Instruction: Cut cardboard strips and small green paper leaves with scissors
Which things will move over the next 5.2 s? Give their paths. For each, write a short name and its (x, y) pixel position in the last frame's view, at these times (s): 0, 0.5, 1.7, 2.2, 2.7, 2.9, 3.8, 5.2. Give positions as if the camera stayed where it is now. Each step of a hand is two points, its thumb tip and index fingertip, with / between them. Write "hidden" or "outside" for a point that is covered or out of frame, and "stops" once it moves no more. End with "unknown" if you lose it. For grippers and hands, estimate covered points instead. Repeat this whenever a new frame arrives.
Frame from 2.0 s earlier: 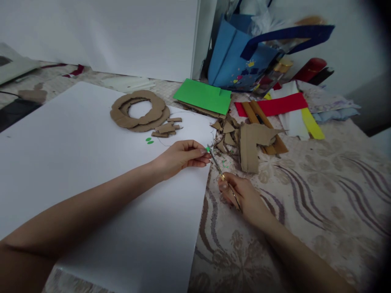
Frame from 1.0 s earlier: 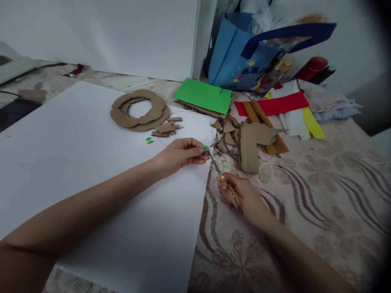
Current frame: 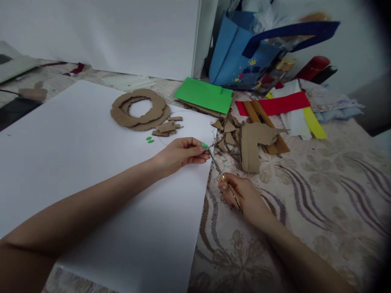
gold-handled scissors: (222, 177) (222, 178) (222, 177) (222, 178) (221, 179) (221, 179) (222, 177) (232, 172)
small green paper leaf: (205, 146) (207, 148) (207, 150) (206, 150) (205, 153) (205, 153) (204, 151) (215, 180)
left hand: (204, 149)/(204, 150) (207, 152)/(206, 152) (205, 153)/(205, 153) (206, 153)/(204, 153) (207, 156)/(204, 155) (206, 156)/(204, 155) (208, 157)/(204, 157) (216, 185)/(214, 185)
right hand: (217, 182)/(225, 195) (214, 185)/(224, 196) (214, 183)/(224, 195) (215, 184)/(225, 195) (215, 185)/(227, 196) (214, 184)/(226, 196) (215, 183)/(227, 195) (216, 180)/(219, 181)

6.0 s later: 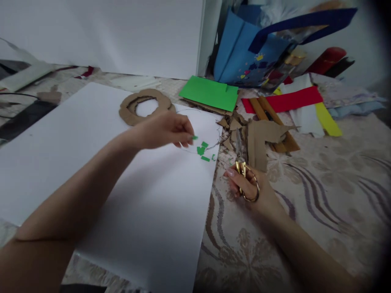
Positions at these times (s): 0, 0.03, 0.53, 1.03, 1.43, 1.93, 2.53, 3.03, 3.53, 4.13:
small green paper leaf: (195, 138) (186, 131) (152, 133) stops
small green paper piece: (200, 151) (200, 151) (200, 151) (200, 151) (200, 151) (202, 149) (200, 151) (222, 166) (221, 166) (221, 171)
left hand: (191, 140)/(190, 142) (183, 133)/(182, 136) (150, 133)/(150, 134) (166, 126)/(166, 128) (199, 152)/(201, 150) (202, 149)/(203, 149) (207, 147)/(208, 137) (222, 172)/(223, 160) (222, 174)/(221, 158) (224, 180)/(222, 167)
right hand: (226, 171)/(231, 183) (226, 171)/(231, 183) (224, 173)/(227, 182) (225, 172)/(233, 186) (225, 171)/(230, 182) (223, 172)/(227, 180) (222, 172)/(227, 180) (223, 175)/(225, 175) stops

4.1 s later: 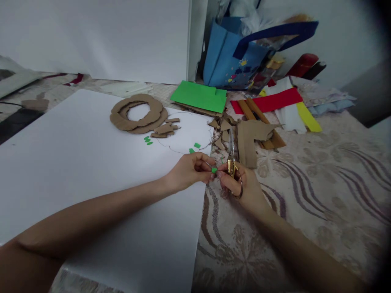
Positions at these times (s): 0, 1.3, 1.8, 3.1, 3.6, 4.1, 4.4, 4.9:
gold-handled scissors: (232, 166) (232, 164) (222, 169) (218, 173) stops
small green paper piece: (214, 170) (215, 168) (210, 151) (209, 151) (209, 151) (208, 150) (206, 147) (206, 147)
left hand: (217, 179)/(215, 166) (218, 171)/(214, 171) (211, 153)/(205, 154) (211, 152)/(207, 154) (210, 151)/(206, 154) stops
right hand: (218, 173)/(219, 174) (218, 170)/(220, 175) (221, 171)/(217, 184) (215, 176)/(220, 193) stops

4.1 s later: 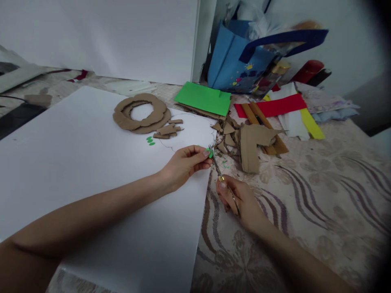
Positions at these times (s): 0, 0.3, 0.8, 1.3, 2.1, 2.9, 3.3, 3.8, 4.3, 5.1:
left hand: (211, 153)/(209, 156) (211, 154)/(209, 157) (210, 154)/(209, 156) (208, 151)/(208, 154) (207, 149)/(205, 151) (204, 148)/(201, 144) (206, 150)/(202, 147) (205, 150)/(202, 146) (205, 151)/(203, 147) (202, 149)/(201, 145)

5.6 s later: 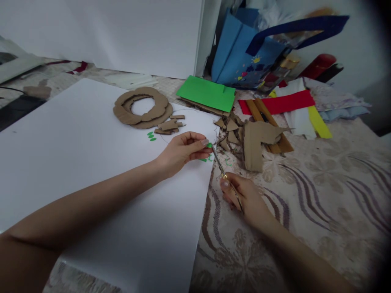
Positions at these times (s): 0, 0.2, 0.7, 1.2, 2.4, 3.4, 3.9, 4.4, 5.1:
left hand: (207, 144)/(206, 141) (209, 147)/(208, 149) (209, 148)/(208, 150) (210, 150)/(208, 150) (208, 148)/(208, 148) (213, 149)/(210, 152) stops

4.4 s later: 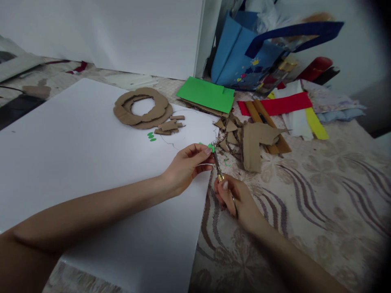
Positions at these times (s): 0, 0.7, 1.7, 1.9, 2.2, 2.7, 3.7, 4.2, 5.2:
gold-handled scissors: (221, 177) (220, 177) (221, 177) (221, 177) (221, 177) (222, 177) (223, 176) (224, 176) (228, 174)
right hand: (217, 179)/(219, 195) (217, 180)/(221, 197) (217, 180)/(223, 198) (217, 180)/(224, 198) (218, 180)/(223, 197) (218, 181)/(224, 196) (218, 179)/(227, 196) (217, 180)/(228, 196) (225, 174)/(229, 191)

